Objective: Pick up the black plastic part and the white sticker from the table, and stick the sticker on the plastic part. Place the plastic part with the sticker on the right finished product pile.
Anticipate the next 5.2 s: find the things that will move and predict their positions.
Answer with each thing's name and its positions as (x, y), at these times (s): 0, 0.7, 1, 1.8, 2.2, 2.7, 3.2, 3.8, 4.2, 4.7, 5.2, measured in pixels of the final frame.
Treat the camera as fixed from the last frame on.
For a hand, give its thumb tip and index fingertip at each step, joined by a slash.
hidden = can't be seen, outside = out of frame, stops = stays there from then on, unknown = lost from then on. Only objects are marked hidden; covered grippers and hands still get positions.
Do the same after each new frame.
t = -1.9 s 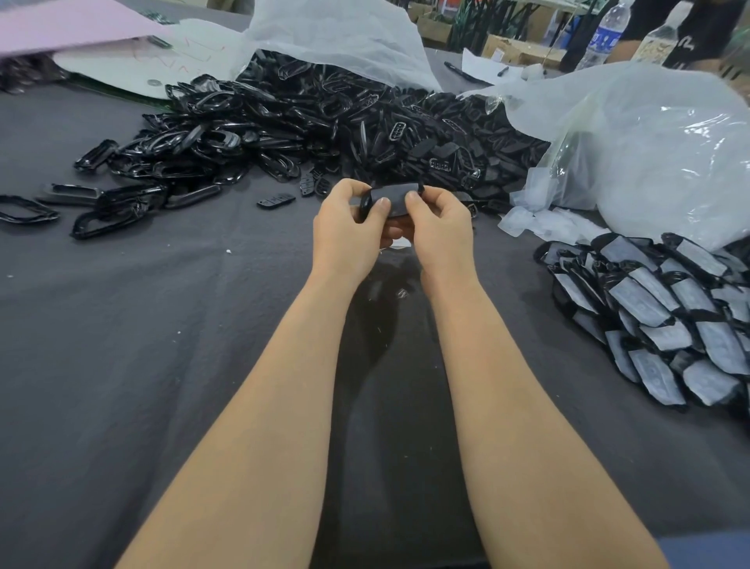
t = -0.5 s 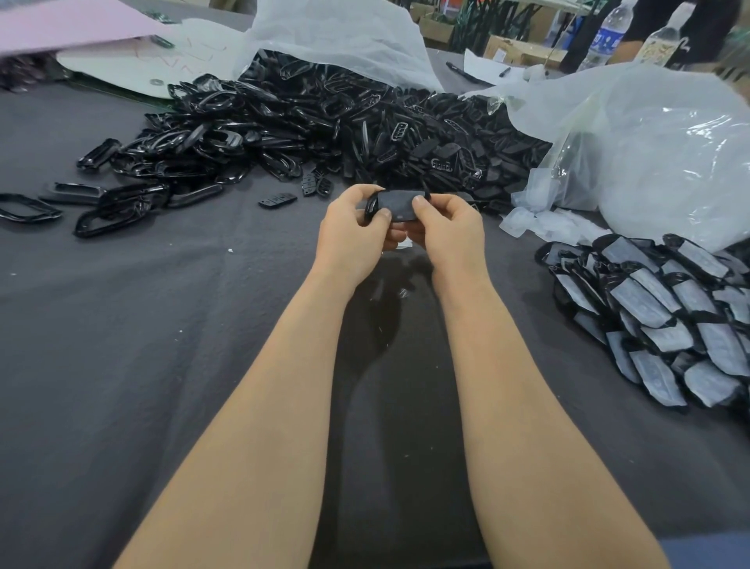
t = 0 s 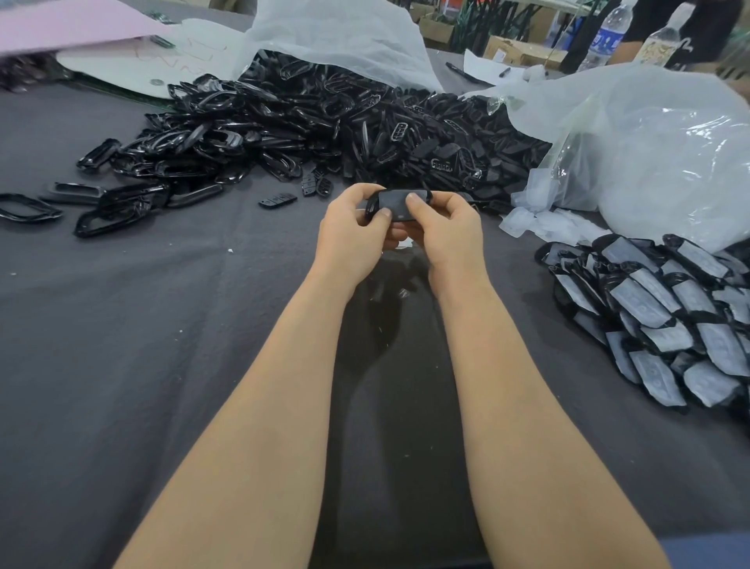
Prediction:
black plastic part with white sticker: (398, 204) (398, 206) (392, 208) (399, 210) (390, 202) (396, 203) (386, 203) (518, 185) (684, 269) hidden hidden
left hand: (383, 210)/(390, 189) (383, 212)/(392, 194) (384, 200)/(384, 193) (389, 204)/(394, 200) (377, 198)/(376, 190) (392, 208)/(385, 189) (366, 212)/(376, 190) (495, 180)/(497, 156) (637, 250)/(617, 237) (567, 193)/(558, 188) (242, 170)/(247, 154)
right hand: (407, 202)/(411, 202) (407, 203)/(411, 198) (407, 202)/(408, 198) (421, 202)/(410, 206) (410, 203)/(402, 203) (416, 197)/(410, 204) (412, 214)/(396, 208) (518, 201)/(531, 191) (704, 275)/(707, 268) (618, 218)/(622, 199) (314, 191)/(306, 170)

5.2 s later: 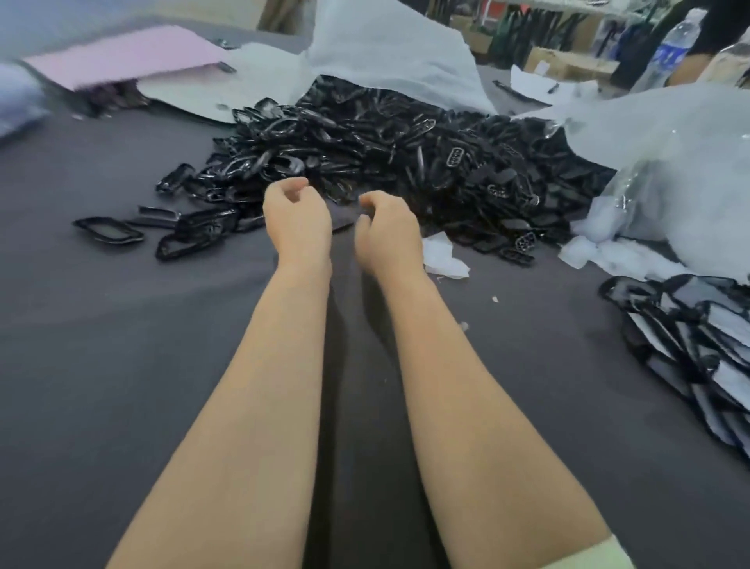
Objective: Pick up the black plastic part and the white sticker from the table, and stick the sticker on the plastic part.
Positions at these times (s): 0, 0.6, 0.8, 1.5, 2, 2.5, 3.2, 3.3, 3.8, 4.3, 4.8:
black oval plastic part: hidden hidden (338, 196) (357, 186) (331, 183) (373, 183) (440, 240) (454, 241) (446, 226) stops
small black plastic insert: hidden hidden hidden (381, 218) (384, 215) (434, 194) (466, 228) (487, 225) (464, 223) (445, 224) (445, 224)
left hand: (303, 196)/(309, 180) (294, 190)/(298, 176) (299, 192)/(304, 177) (346, 170)/(342, 172) (299, 190)/(308, 183) (335, 175)/(344, 176) (441, 204)/(419, 216) (457, 226)/(444, 231) (405, 220)/(413, 215) (433, 228)/(445, 208) (430, 229)/(431, 212)
right hand: (370, 215)/(362, 194) (359, 207)/(356, 201) (344, 199)/(335, 186) (387, 198)/(380, 183) (379, 214)/(393, 209) (418, 188)/(421, 189) (449, 228)/(460, 219) (465, 225)/(478, 219) (471, 234)/(487, 216) (458, 225)/(465, 218) (460, 226)/(471, 224)

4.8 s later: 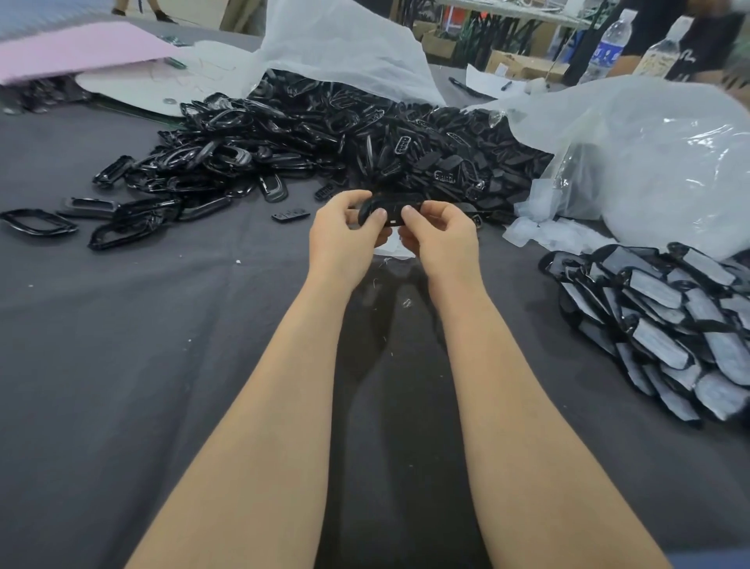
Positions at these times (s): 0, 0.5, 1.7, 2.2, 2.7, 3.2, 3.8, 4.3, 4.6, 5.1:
black oval plastic part: (389, 208) (388, 210) (354, 197) (366, 199) (368, 200) (391, 195) (377, 201) (388, 207) stops
white translucent sticker: hidden hidden (383, 235) (386, 233) (414, 195) (395, 220) (425, 200) (394, 206) stops
left hand: (377, 213)/(377, 196) (373, 208)/(377, 208) (337, 199)/(339, 196) (348, 206)/(352, 211) (350, 206)/(358, 212) (372, 199)/(381, 201) (357, 202)/(365, 202) (366, 202)/(376, 200) (376, 208)/(377, 200) (379, 208)/(380, 201)
right hand: (406, 209)/(415, 207) (404, 210)/(409, 212) (384, 241)/(387, 212) (388, 235)/(389, 225) (419, 212)/(422, 204) (390, 216)/(394, 197) (434, 201)/(437, 190) (407, 205)/(412, 200) (406, 202)/(411, 201) (409, 206)/(408, 208)

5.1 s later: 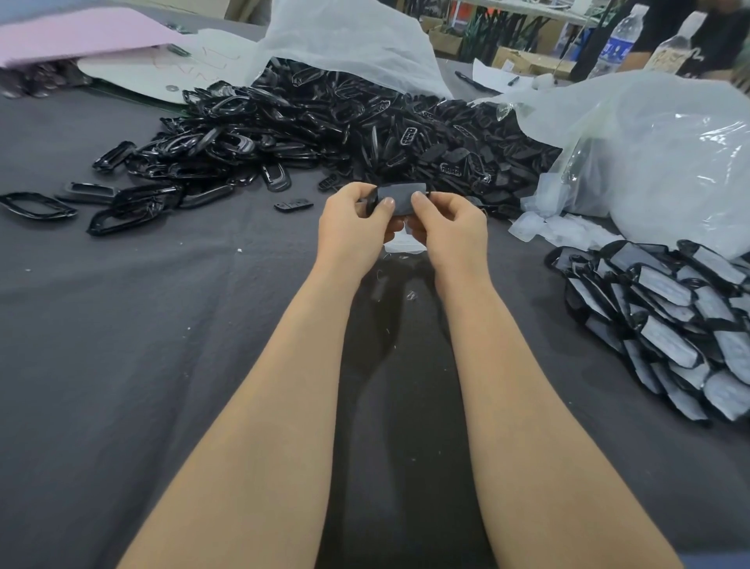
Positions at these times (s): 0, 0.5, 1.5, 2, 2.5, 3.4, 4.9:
right hand: (415, 198)/(414, 199) (419, 198)/(415, 199) (422, 202)/(416, 205) (412, 202)/(413, 204) (420, 199)/(430, 187) (413, 197)/(422, 190) (414, 199)/(419, 195)

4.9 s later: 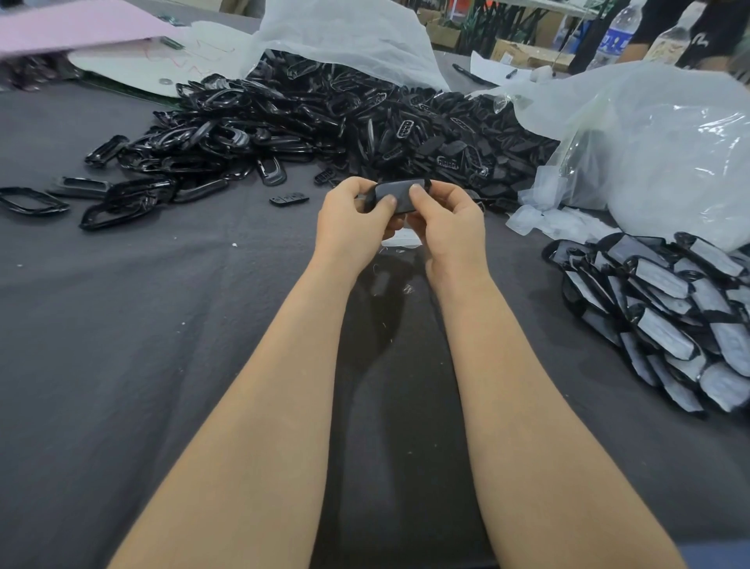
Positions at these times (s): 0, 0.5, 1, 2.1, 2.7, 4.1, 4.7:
left hand: (388, 193)/(385, 186) (390, 192)/(397, 194) (387, 200)/(400, 193) (392, 203)/(390, 185) (380, 202)/(378, 180) (363, 190)/(373, 179) (362, 189)/(370, 180)
right hand: (410, 192)/(415, 188) (405, 195)/(411, 191) (422, 195)/(416, 195) (428, 189)/(421, 184) (408, 201)/(407, 184) (407, 204)/(400, 192) (415, 205)/(398, 193)

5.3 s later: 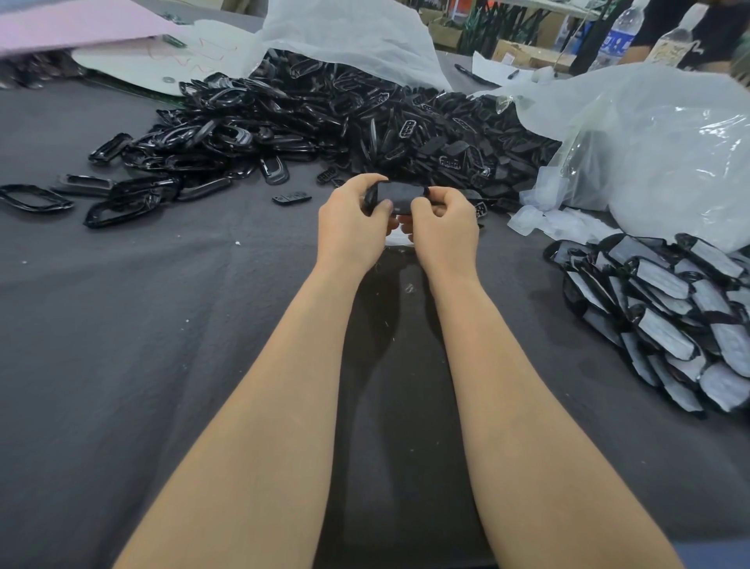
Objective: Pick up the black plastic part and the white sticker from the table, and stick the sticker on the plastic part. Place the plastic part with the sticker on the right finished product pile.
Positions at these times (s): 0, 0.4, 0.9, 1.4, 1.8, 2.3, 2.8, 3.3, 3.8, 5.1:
black oval plastic part: (396, 197) (396, 196) (547, 202) (645, 272) (651, 285) stops
white translucent sticker: (398, 197) (398, 196) (551, 203) (645, 274) (652, 285) stops
black oval plastic part: (274, 168) (274, 168) (274, 168) (274, 168) (274, 168) (274, 168) (286, 182) (288, 170) (281, 140) (361, 166)
small black plastic insert: hidden hidden hidden hidden hidden hidden hidden hidden (361, 181) (424, 163)
left hand: (382, 201)/(383, 177) (378, 194)/(382, 174) (536, 189)/(526, 184) (631, 258)/(610, 243) (482, 182)/(481, 176) (234, 175)/(238, 158) (242, 153)/(250, 147) (269, 167)/(277, 171) (262, 151)/(264, 137) (338, 176)/(342, 154)
right hand: (416, 203)/(416, 192) (420, 196)/(416, 189) (583, 200)/(583, 196) (700, 281)/(700, 274) (537, 206)/(531, 198) (311, 187)/(299, 166) (306, 181)/(308, 167) (286, 182)/(286, 165) (359, 174)/(362, 176) (435, 155)/(437, 160)

